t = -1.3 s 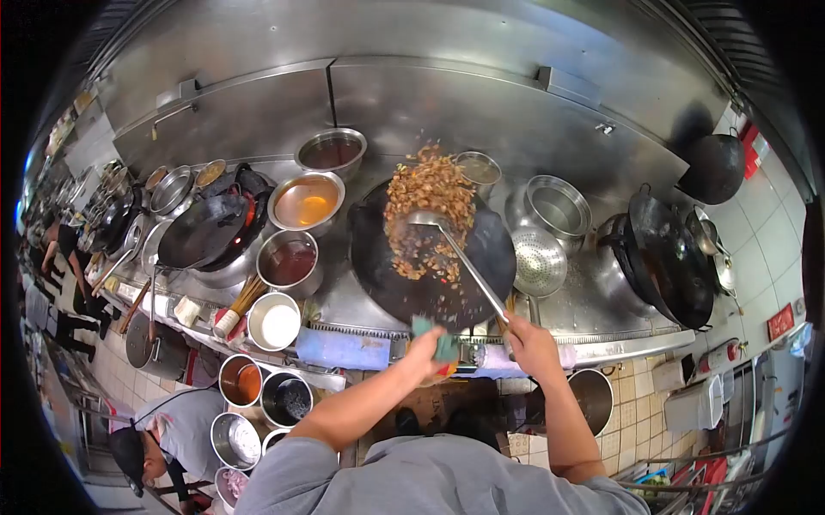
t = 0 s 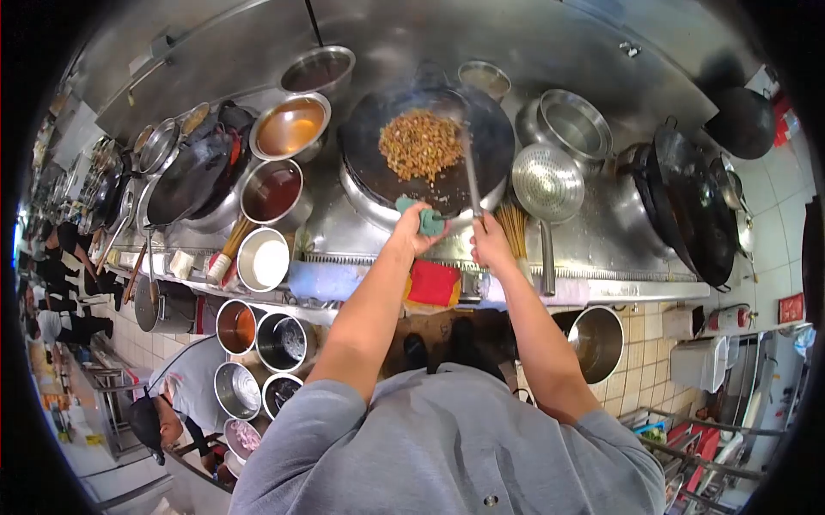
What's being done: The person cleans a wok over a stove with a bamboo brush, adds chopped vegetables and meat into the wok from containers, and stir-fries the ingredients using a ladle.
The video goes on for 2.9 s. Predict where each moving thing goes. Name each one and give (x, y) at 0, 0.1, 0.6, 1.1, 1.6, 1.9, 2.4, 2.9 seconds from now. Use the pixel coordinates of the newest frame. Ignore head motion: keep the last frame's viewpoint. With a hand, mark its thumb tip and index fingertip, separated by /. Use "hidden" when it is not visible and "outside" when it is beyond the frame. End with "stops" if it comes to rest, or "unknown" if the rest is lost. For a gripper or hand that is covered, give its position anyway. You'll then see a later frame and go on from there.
large black wok: (425, 152) (427, 150) (428, 149) (432, 146) (433, 179) (431, 162) (429, 185) (427, 157)
long steel ladle: (470, 174) (452, 166) (467, 156) (488, 194) (482, 180) (506, 251) (476, 202) (472, 205)
green cloth: (423, 216) (422, 216) (423, 218) (428, 216) (434, 281) (431, 244) (433, 287) (428, 240)
diced meat and vegetables: (420, 144) (417, 146) (423, 150) (439, 156) (421, 138) (424, 168) (416, 139) (419, 157)
left hand: (428, 205)/(436, 209) (428, 205)/(433, 209) (426, 201)/(430, 207) (435, 209)/(438, 213) (442, 270)/(445, 269) (439, 230)/(445, 232) (443, 272)/(449, 272) (437, 229)/(443, 234)
right hand: (474, 225)/(475, 216) (477, 227)/(477, 214) (482, 218)/(488, 202) (537, 288)/(537, 258) (540, 261)/(535, 233) (587, 334)/(578, 302) (531, 276)/(529, 250) (533, 274)/(528, 249)

